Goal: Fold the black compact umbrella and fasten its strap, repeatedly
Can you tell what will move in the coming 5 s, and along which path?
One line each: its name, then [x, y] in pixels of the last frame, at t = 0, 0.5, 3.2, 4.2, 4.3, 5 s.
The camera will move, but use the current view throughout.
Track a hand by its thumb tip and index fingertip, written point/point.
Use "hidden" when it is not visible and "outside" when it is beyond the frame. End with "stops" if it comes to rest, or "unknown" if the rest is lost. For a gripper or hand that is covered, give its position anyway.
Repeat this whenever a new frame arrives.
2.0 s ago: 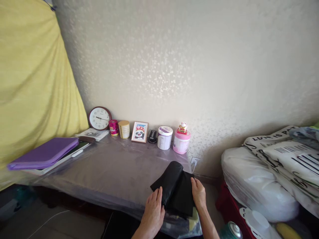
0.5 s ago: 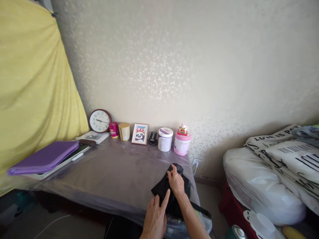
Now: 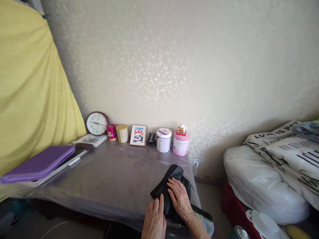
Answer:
black compact umbrella: [169, 189] [171, 191] hidden [175, 195] stops
right hand: [171, 191]/[166, 184] [176, 168]/[173, 165] unknown

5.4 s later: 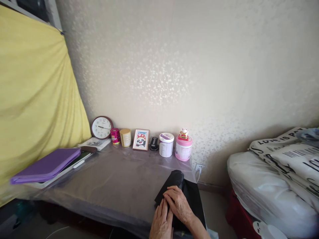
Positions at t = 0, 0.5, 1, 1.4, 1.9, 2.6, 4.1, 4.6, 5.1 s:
left hand: [169, 226]/[172, 204] [161, 230]/[170, 202] [163, 236]/[169, 201] [162, 238]/[169, 201] outside/[168, 202] [166, 235]/[166, 206] [163, 226]/[164, 201] stops
right hand: [167, 193]/[162, 196] [172, 176]/[169, 179] [194, 177]/[192, 176] [198, 198]/[197, 197] [187, 188]/[187, 191] [170, 183]/[172, 179] [173, 171]/[171, 172] [200, 188]/[196, 190] [193, 192]/[191, 193]

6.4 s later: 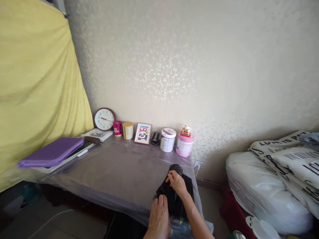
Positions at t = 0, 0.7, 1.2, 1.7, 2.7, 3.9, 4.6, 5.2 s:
left hand: [163, 216]/[165, 197] [165, 215]/[170, 192] [164, 214]/[166, 195] stops
right hand: [170, 174]/[168, 175] [169, 175]/[167, 178] [168, 189]/[163, 188] [172, 168]/[169, 169] [196, 184]/[193, 184] [175, 174]/[175, 171] [171, 174]/[172, 172] [168, 176]/[166, 180]

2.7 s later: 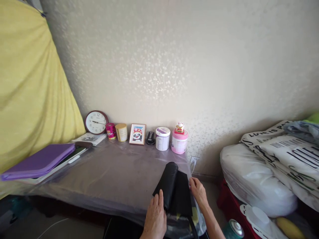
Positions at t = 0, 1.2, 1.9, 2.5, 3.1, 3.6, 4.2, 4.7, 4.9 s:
black compact umbrella: [171, 188] [169, 186] [168, 186] [167, 186] [168, 184] [167, 183] [170, 183] stops
left hand: [159, 212]/[161, 191] [161, 212]/[160, 192] [162, 213]/[161, 193] [160, 210]/[161, 191] [164, 209]/[165, 190] [158, 205]/[163, 188] [158, 206]/[162, 187] [164, 210]/[162, 187] [165, 212]/[162, 187]
right hand: [191, 179]/[189, 179] [170, 171]/[171, 168] [166, 172]/[168, 169] [163, 175]/[161, 178] [166, 185]/[161, 184] [167, 171]/[163, 169] [181, 170]/[182, 167] [182, 181]/[182, 180] [179, 181]/[180, 180]

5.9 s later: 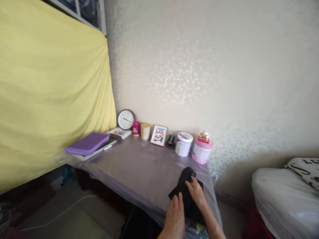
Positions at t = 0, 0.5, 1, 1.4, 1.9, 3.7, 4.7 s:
right hand: [187, 180]/[188, 176] [185, 182]/[187, 176] [180, 183]/[183, 175] [181, 184]/[182, 175] [178, 182]/[175, 179] [200, 185]/[197, 186] [193, 181]/[190, 178]

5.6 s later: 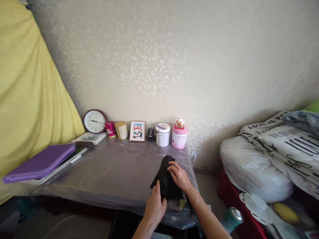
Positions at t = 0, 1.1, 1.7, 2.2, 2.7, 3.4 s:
right hand: [172, 170]/[167, 170] [166, 174]/[163, 171] [166, 166]/[164, 160] [180, 162]/[178, 160] unknown

